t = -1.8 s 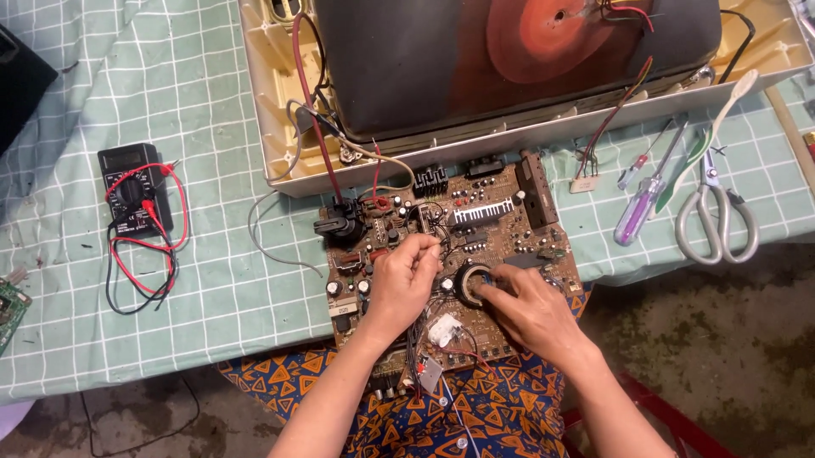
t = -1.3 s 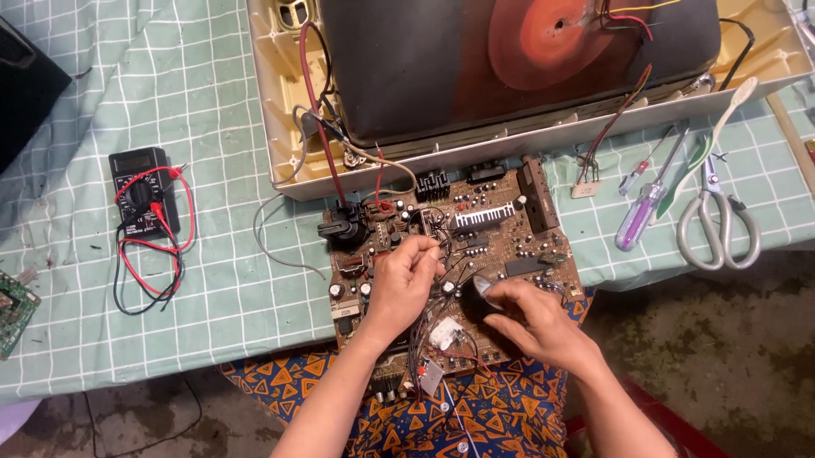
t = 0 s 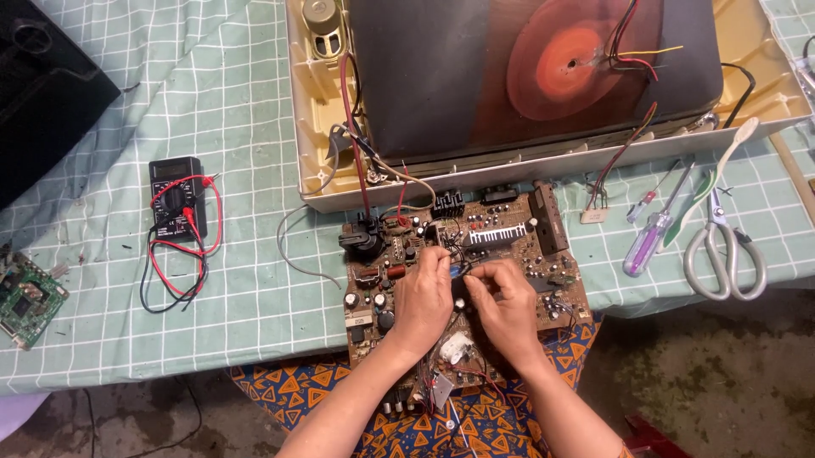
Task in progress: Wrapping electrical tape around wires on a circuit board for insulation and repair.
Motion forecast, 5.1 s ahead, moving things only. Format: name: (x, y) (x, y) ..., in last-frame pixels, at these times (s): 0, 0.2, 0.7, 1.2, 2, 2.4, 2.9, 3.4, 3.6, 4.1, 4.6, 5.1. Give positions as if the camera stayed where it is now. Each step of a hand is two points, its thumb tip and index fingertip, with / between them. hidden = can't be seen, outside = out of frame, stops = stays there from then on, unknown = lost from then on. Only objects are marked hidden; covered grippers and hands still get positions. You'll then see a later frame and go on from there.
black electrical tape roll: (460, 279) (458, 281) (457, 281) (458, 277) (507, 280) (484, 284) (469, 294) (459, 295) (456, 293) (457, 291) (462, 285) (456, 280)
right hand: (468, 276)/(473, 275) (465, 282)/(466, 286) (468, 287)/(473, 275) (460, 285)/(458, 283) (525, 265)/(519, 271) (489, 255)/(485, 266) (462, 275)/(463, 283) (454, 272)/(456, 281) (453, 271)/(456, 279) (451, 279)/(454, 280) (457, 276)/(458, 275) (453, 268)/(455, 273)

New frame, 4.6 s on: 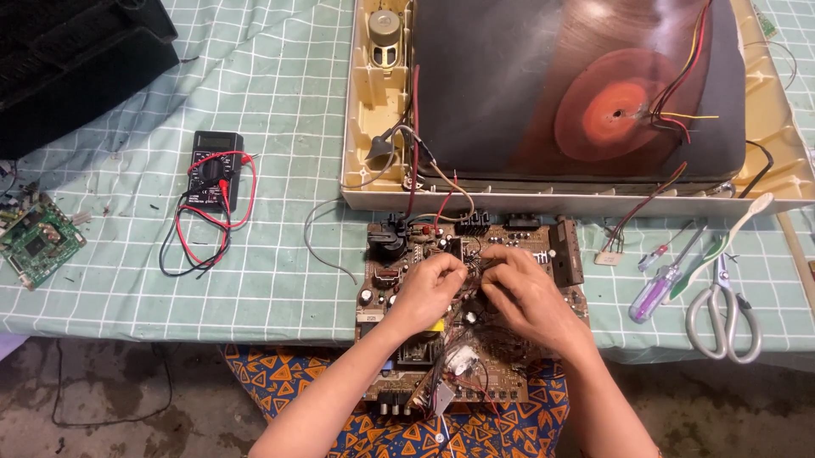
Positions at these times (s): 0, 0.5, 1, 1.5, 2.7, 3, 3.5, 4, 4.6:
black electrical tape roll: (488, 298) (481, 292) (474, 291) (475, 289) (480, 282) stops
right hand: (484, 288)/(485, 288) (480, 281)/(481, 286) (476, 273)/(478, 278) (477, 277)/(481, 280) (485, 282)/(487, 273) (479, 297)/(491, 286) (480, 298)/(484, 289) (487, 295)/(499, 273) (483, 294)/(496, 277)

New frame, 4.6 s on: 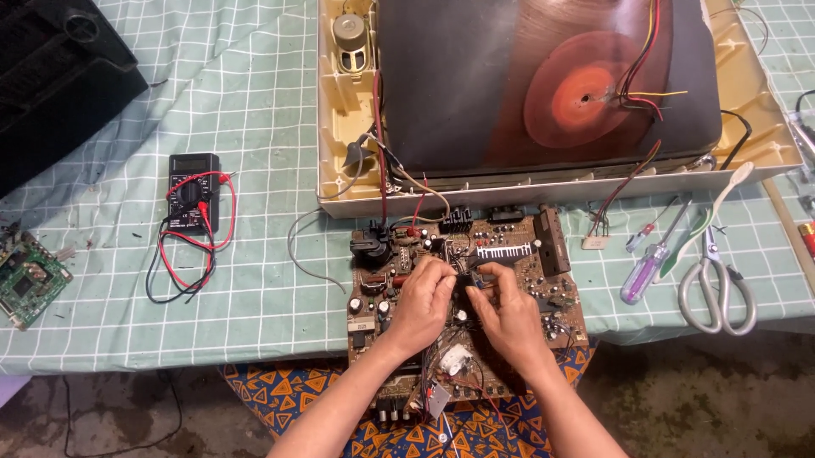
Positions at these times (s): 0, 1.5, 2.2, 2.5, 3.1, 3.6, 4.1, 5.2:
left hand: (445, 277)/(456, 281) (452, 278)/(460, 266) (455, 275)/(459, 275) (453, 278)/(457, 277) (458, 284)/(459, 282) (455, 292)/(459, 293) (455, 295)/(459, 297) (454, 283)/(451, 283)
right hand: (468, 292)/(480, 273) (478, 272)/(472, 273) (472, 271)/(470, 274) (474, 275)/(469, 267) (473, 280)/(473, 279) (493, 268)/(487, 265) (493, 271)/(471, 281) (488, 276)/(489, 279)

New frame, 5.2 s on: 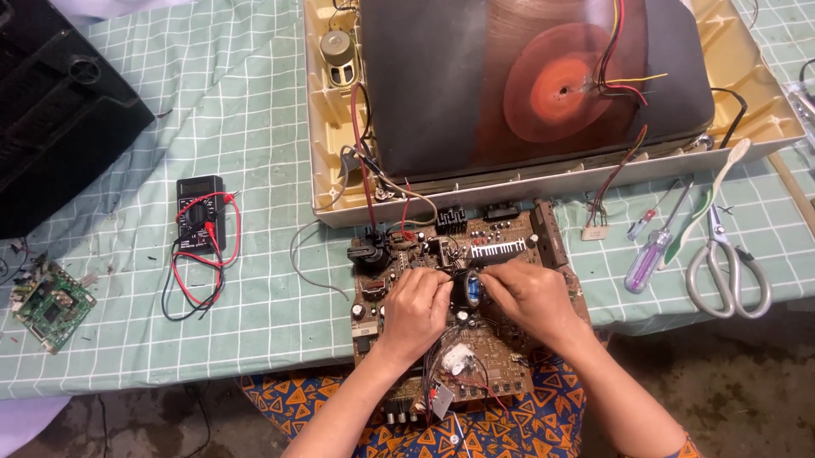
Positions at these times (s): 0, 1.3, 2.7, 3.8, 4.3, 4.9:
black electrical tape roll: (467, 289) (460, 271) (454, 281) (464, 270) (471, 278) (474, 268)
right hand: (482, 273)/(485, 276) (461, 282)/(462, 288) (468, 268)/(464, 265) (471, 277)/(477, 257) (477, 282)/(487, 265) (475, 290)/(482, 284)

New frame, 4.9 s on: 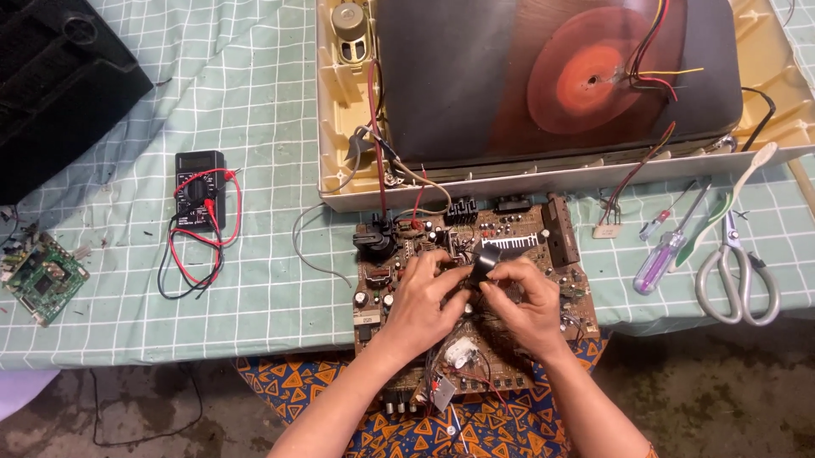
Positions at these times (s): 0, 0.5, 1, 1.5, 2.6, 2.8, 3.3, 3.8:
black electrical tape roll: (485, 262) (488, 244) (489, 238) (489, 238) (510, 253) (516, 270) (527, 275) (525, 273)
bundle of thin circuit board wires: (462, 267) (468, 262) (469, 256) (472, 259) (478, 265) (479, 268) (467, 264) (469, 267)
left hand: (460, 287)/(468, 274) (470, 273)/(474, 265) (467, 264)/(470, 264) (472, 267)/(471, 269) (476, 277)/(479, 271) (475, 280)/(482, 273) (455, 270)/(460, 263) (480, 293)/(478, 278)
right hand: (485, 284)/(492, 279) (497, 263)/(498, 259) (499, 248)/(501, 238) (494, 248)/(505, 224) (516, 274)/(526, 253) (519, 291)/(538, 274) (535, 296)/(555, 277) (537, 298)/(541, 283)

